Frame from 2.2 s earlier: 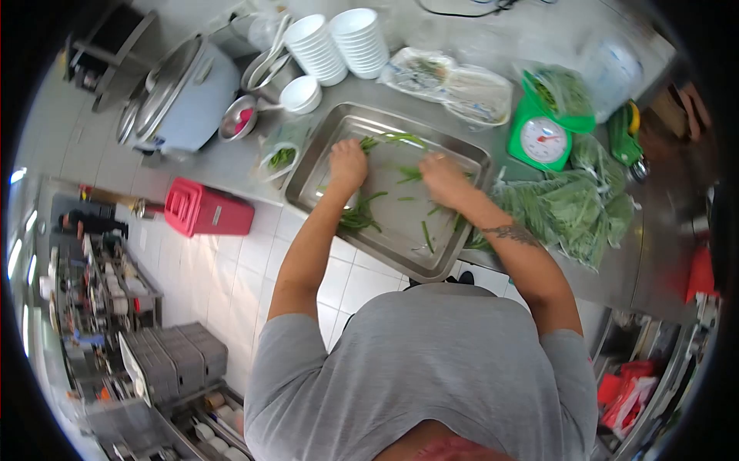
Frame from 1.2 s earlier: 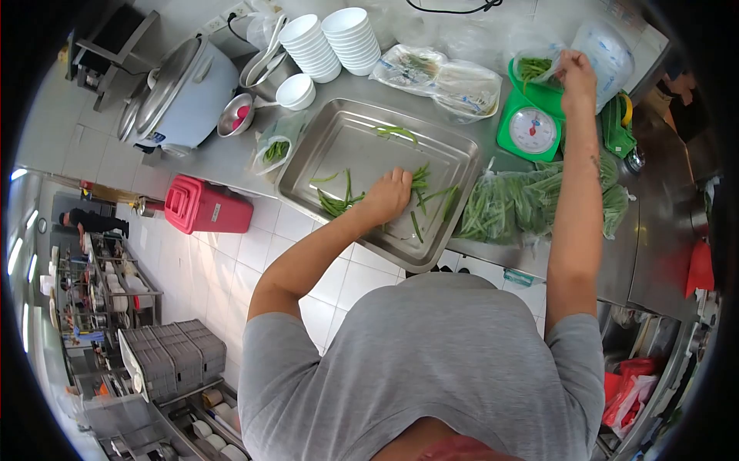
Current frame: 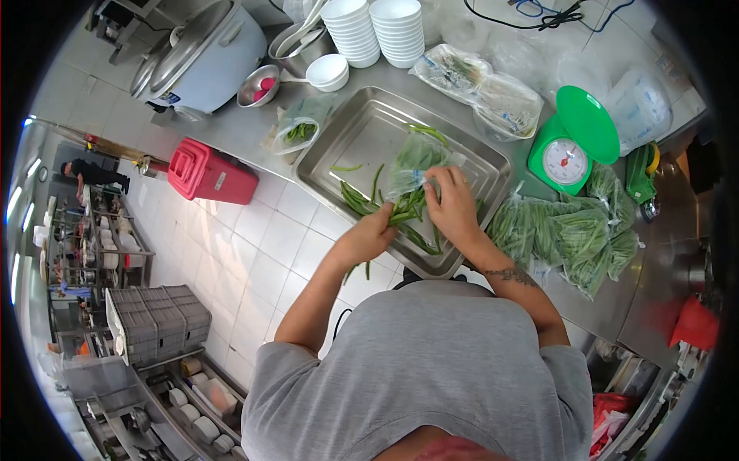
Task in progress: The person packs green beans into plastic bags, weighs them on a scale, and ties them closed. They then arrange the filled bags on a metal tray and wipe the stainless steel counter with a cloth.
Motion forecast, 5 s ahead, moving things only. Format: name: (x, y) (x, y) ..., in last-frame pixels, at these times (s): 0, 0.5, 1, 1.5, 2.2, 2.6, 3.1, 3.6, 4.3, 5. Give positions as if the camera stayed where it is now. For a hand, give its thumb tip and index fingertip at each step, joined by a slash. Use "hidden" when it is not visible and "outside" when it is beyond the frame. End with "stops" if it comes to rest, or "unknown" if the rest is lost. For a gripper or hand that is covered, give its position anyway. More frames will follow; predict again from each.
clear plastic bag of green beans: (417, 163) (425, 159) (443, 167) (452, 173) (439, 172) (525, 127) (600, 119) (606, 130) (606, 130) (594, 122)
handful of green beans: (401, 213) (404, 204) (427, 184) (452, 162) hidden hidden hidden hidden hidden hidden
left hand: (395, 228)/(395, 209) (405, 214)/(403, 198) (441, 198)/(444, 185) (450, 173)/(451, 165) (358, 139)/(379, 139) (496, 98)/(490, 85) (431, 136)/(426, 127) (481, 183)/(476, 176) (565, 158)/(555, 149) (574, 136)/(577, 125)
right hand: (425, 191)/(430, 172) (421, 184)/(425, 178) (417, 198)/(414, 189) (457, 150)/(464, 150) (448, 135)/(447, 139) (556, 72)/(555, 73) (615, 91)/(615, 93) (639, 161)/(639, 149) (630, 198)/(629, 192) (609, 118)/(611, 115)

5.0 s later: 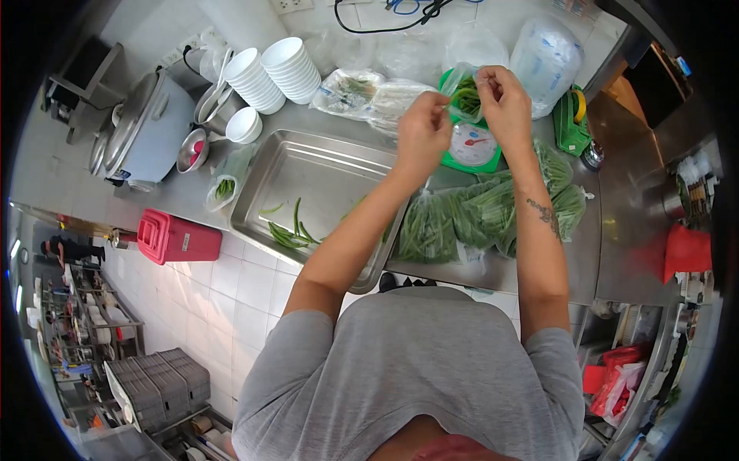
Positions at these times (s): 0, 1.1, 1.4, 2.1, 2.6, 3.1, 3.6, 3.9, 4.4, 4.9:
clear plastic bag of green beans: (469, 92) (475, 99) (475, 99) (475, 99) (475, 99) (475, 99) (468, 97) (484, 91) (487, 97) (487, 102)
handful of green beans: (285, 235) (285, 235) (299, 230) (336, 217) (319, 210) (305, 198) (349, 160) (479, 85) hidden hidden
left hand: (446, 114)/(445, 102) (292, 220)/(285, 207) (294, 233)/(293, 217) (338, 236)/(340, 225) (324, 221)/(324, 208) (311, 207)/(317, 196) (360, 167)/(371, 155) (476, 98)/(476, 83) (501, 98)/(506, 90) (417, 106)/(429, 101)
right hand: (480, 80)/(483, 77) (514, 117)/(517, 104) (393, 211)/(389, 200) (376, 208)/(367, 190) (373, 196)/(368, 185) (469, 123)/(473, 111) (477, 80)/(483, 76) (489, 72)/(493, 76) (484, 74)/(486, 72) (515, 84)/(514, 77)

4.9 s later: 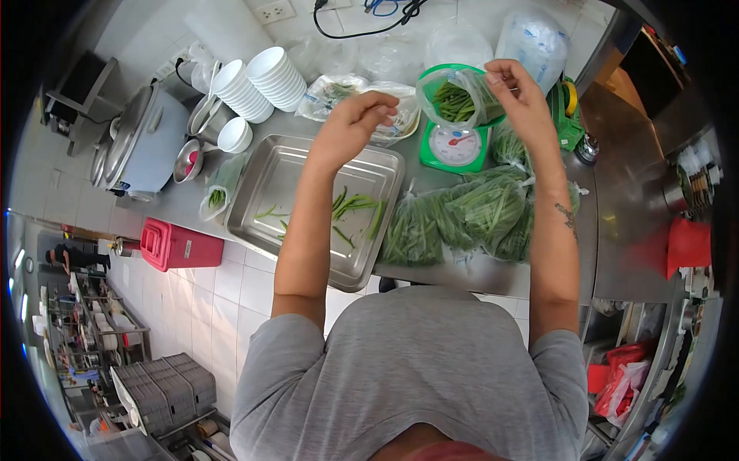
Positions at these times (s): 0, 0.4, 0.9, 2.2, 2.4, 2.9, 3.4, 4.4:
clear plastic bag of green beans: (460, 98) (460, 98) (447, 98) (449, 99) (450, 98) (450, 97) (459, 94) (445, 90)
handful of green beans: (351, 204) (351, 204) (351, 202) (344, 203) (338, 200) (338, 181) (458, 93) hidden
left hand: (385, 110)/(398, 104) (378, 148)/(385, 143) (335, 207)/(332, 202) (335, 216)/(332, 210) (331, 211)/(328, 208) (332, 186)/(344, 185) (459, 117)/(455, 106) (481, 99)/(483, 85)
right hand: (487, 78)/(487, 71) (485, 88)/(491, 76) (469, 88)/(473, 75) (460, 85)/(467, 71) (463, 85)/(470, 73) (460, 80)/(467, 75) (465, 66)/(472, 70) (465, 74)/(466, 73)

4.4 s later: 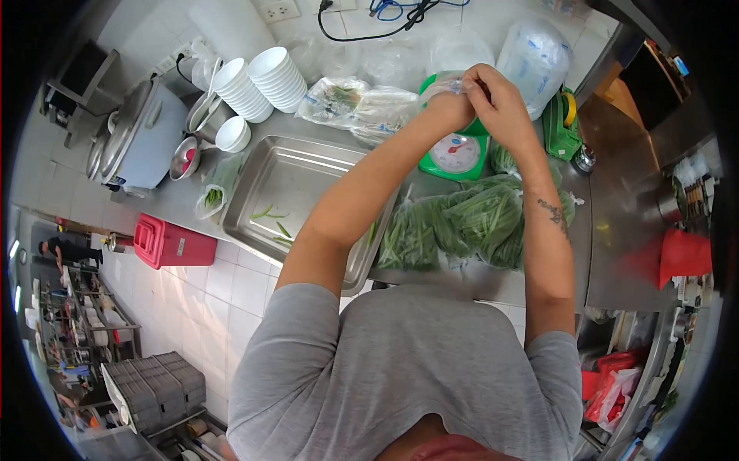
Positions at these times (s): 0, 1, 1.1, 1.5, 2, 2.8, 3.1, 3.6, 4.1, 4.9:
left hand: (483, 108)/(485, 94) (313, 243)/(300, 247) (322, 243)/(313, 246) (254, 216)/(254, 212) (288, 244)/(287, 236) (215, 226)/(215, 225) (219, 187)/(220, 186) (241, 214)/(236, 212) (284, 219)/(280, 214) (298, 222)/(295, 218)
right hand: (469, 84)/(470, 82) (417, 187)/(416, 183) (383, 213)/(384, 208) (369, 214)/(369, 203) (354, 208)/(355, 198) (255, 213)/(255, 203) (208, 188)/(210, 175) (321, 224)/(322, 217) (339, 207)/(338, 199) (327, 203)/(328, 200)

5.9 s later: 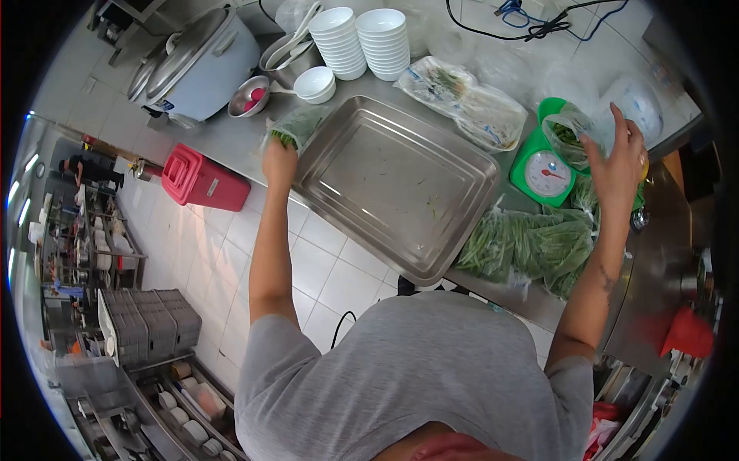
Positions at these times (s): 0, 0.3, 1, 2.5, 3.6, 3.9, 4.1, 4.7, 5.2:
clear plastic bag of green beans: (570, 135) (568, 134) (459, 126) (401, 178) stops
clear plastic bag of green beans: (294, 128) (296, 126) (284, 140) (293, 130) (289, 136) (289, 136) (289, 136) (295, 127) (294, 127)
left hand: (291, 140)/(283, 142) (297, 128)/(292, 129) (280, 186)/(284, 195) (286, 137)/(287, 140) (281, 184)/(283, 189) (273, 192)/(273, 197) (278, 157)/(275, 156) (288, 135)/(287, 138) (287, 130)/(287, 131)
right hand: (594, 130)/(614, 108) (573, 118)/(582, 111) (478, 78)/(475, 74) (392, 215)/(395, 207) (391, 208)/(395, 205) (380, 211)/(385, 207) (377, 215)/(383, 211) (373, 218)/(378, 215) (376, 220)/(382, 219)

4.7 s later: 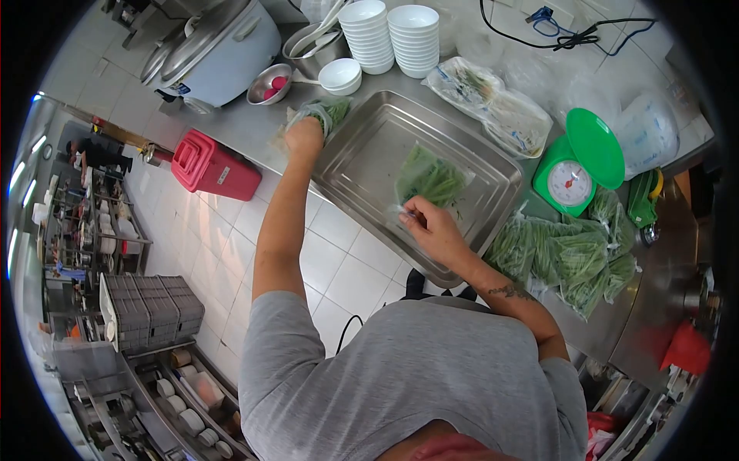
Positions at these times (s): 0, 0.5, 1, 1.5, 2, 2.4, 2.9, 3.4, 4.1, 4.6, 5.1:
left hand: (311, 126)/(309, 128) (310, 120)/(309, 121) (321, 122)/(322, 126) (314, 127)/(312, 128) (313, 120)/(314, 118) (327, 123)/(325, 122) (323, 123)/(323, 121) (317, 119)/(314, 123) (303, 136)/(304, 142) (294, 146)/(298, 154) (317, 126)/(315, 123)

